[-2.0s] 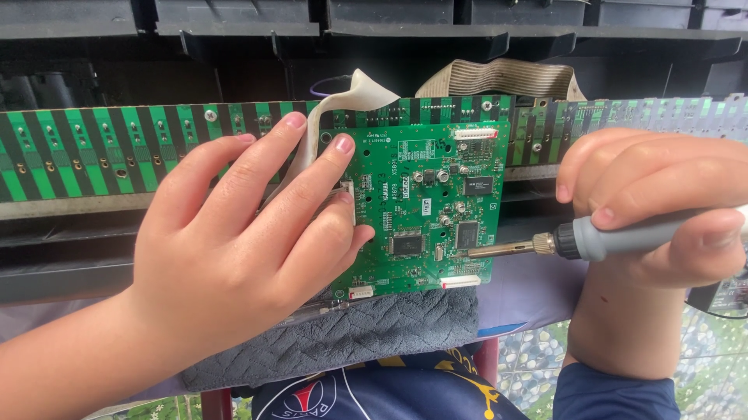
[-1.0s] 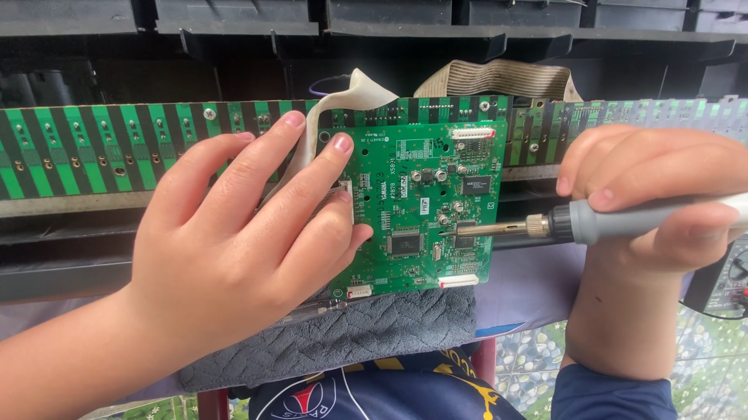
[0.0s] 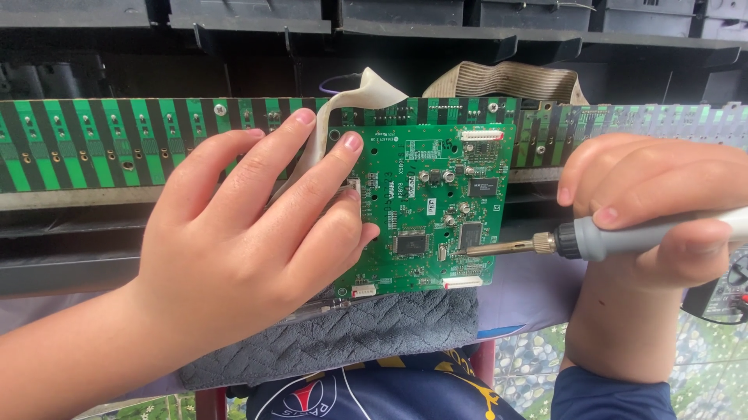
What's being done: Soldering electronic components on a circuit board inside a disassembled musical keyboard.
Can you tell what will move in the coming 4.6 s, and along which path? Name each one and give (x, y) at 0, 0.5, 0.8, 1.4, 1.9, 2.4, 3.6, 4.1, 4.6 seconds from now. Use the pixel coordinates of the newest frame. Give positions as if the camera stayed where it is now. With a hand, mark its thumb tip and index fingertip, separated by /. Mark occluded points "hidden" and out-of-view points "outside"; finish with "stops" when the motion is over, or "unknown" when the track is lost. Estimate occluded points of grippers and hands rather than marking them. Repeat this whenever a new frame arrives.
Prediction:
soldering iron with grey and white handle: (590, 238) (580, 250) (591, 239) (585, 234) (587, 233) (572, 233) (577, 222) (548, 229) (585, 240)
left hand: (384, 227)/(329, 219) (380, 225)/(329, 217) (379, 224)/(327, 219) (379, 226)/(328, 218) (381, 224)/(329, 219) (379, 224)/(327, 219) (377, 219)/(329, 219) (376, 215)/(327, 219) (358, 190)/(329, 227)
right hand: (708, 227)/(606, 221) (696, 261)/(596, 237) (728, 248)/(610, 226) (711, 221)/(603, 219) (699, 212)/(604, 218) (690, 237)/(590, 218) (705, 238)/(594, 207) (643, 264)/(555, 212) (706, 255)/(596, 227)

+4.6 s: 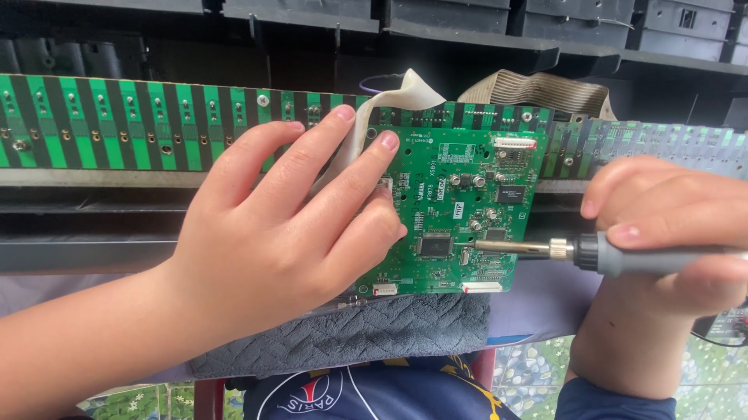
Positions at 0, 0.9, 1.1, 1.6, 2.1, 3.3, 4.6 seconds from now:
soldering iron with grey and white handle: (609, 253) (521, 346) (510, 353) (504, 359) (514, 364) (590, 290) (593, 253)
left hand: (394, 188)/(362, 224) (389, 198)/(355, 233) (384, 198)/(350, 235) (384, 198)/(350, 235) (380, 200)/(346, 236) (391, 194)/(357, 231) (394, 197)/(357, 234)
right hand: (735, 274)/(618, 242) (543, 417)/(526, 343) (515, 417)/(511, 354) outside/(508, 366) outside/(527, 368) (715, 315)/(607, 279) (720, 262)/(610, 237)

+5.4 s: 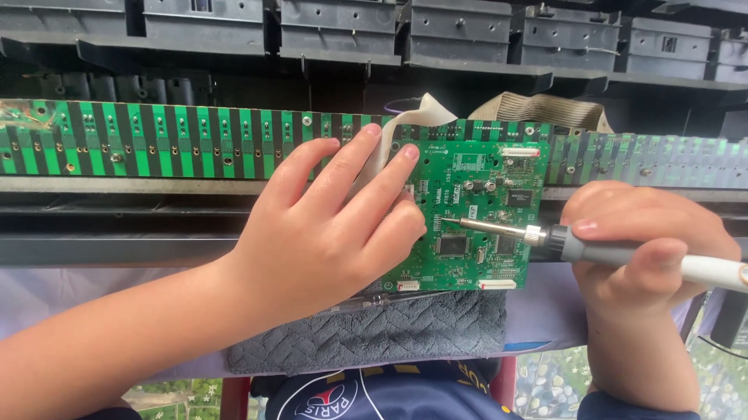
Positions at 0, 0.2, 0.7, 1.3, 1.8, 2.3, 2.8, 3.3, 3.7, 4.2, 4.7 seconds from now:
soldering iron with grey and white handle: (574, 244) (574, 245) (579, 243) (579, 226) (584, 216) (583, 219) (569, 230) (584, 214) (582, 221) (575, 224) (571, 235)
right hand: (667, 248)/(584, 231) (670, 243)/(583, 231) (675, 242)/(588, 231) (676, 211)/(590, 214) (677, 198)/(597, 206) (673, 200)/(596, 210) (647, 213)/(586, 216) (671, 201)/(599, 207) (673, 211)/(600, 211) (665, 224)/(592, 212) (657, 233)/(583, 221)

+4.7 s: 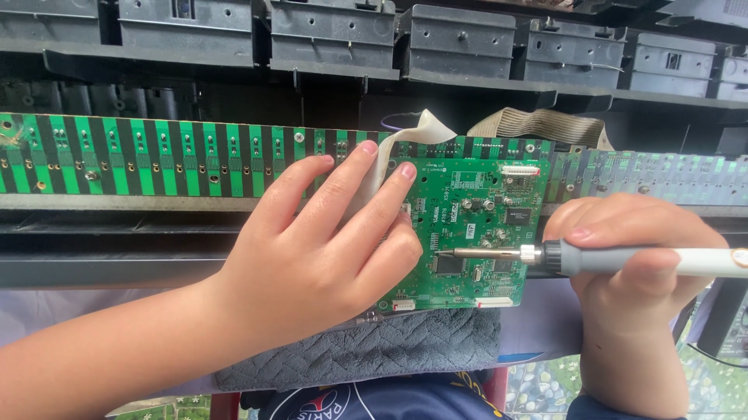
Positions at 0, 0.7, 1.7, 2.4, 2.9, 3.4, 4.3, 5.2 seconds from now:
soldering iron with grey and white handle: (570, 257) (631, 257) (629, 267) (654, 255) (638, 269) (633, 282) (663, 279) (624, 269)
right hand: (660, 262)/(582, 241) outside/(656, 243) outside/(643, 255) outside/(681, 245) outside/(671, 263) outside/(655, 279) outside/(697, 274) outside/(656, 268)

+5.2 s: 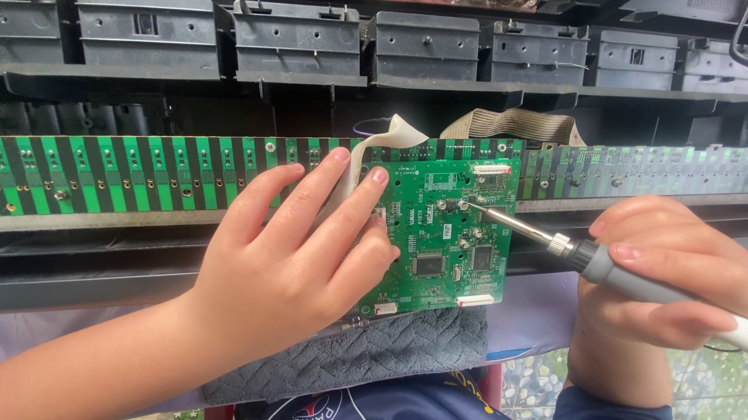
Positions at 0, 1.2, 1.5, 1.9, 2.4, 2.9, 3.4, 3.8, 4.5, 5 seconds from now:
soldering iron with grey and white handle: (600, 262) (627, 217) (636, 211) (631, 218) (632, 218) (632, 223) (632, 222) (631, 220) (636, 219) (638, 219)
left hand: (385, 217)/(361, 248) (388, 218)/(361, 249) (384, 215)/(359, 252) (385, 217)/(361, 251) (385, 216)/(361, 251) (385, 217)/(361, 251) (386, 216)/(359, 251) (386, 216)/(359, 251) (395, 228)/(361, 247) (402, 234)/(363, 245)
right hand: (724, 328)/(630, 260) outside/(659, 204) outside/(667, 204) outside/(666, 207) outside/(666, 207) outside/(667, 208) outside/(667, 208) outside/(668, 208) outside/(668, 208) outside/(669, 210)

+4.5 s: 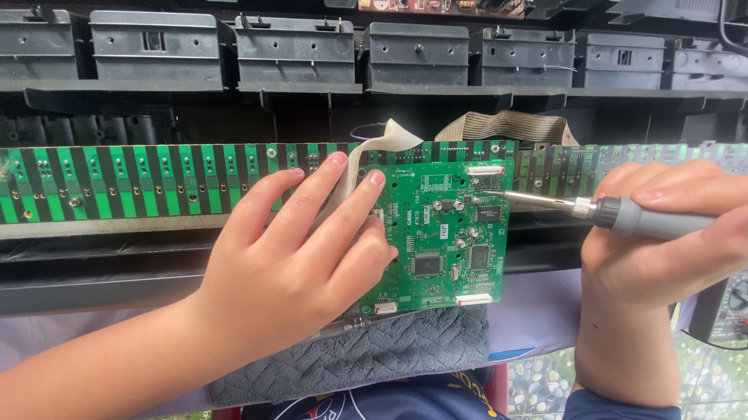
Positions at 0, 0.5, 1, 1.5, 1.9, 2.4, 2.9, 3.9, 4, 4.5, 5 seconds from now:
left hand: (392, 227)/(360, 246) (399, 232)/(361, 244) (397, 234)/(359, 245) (398, 235)/(361, 244) (398, 234)/(359, 245) (398, 234)/(361, 245) (400, 238)/(359, 245) stops
right hand: outside/(660, 203) outside/(662, 205) outside/(667, 206) outside/(665, 206) outside/(667, 206) outside/(668, 205) outside/(671, 205) outside/(677, 200) outside/(675, 201) outside/(672, 217) outside/(669, 210)

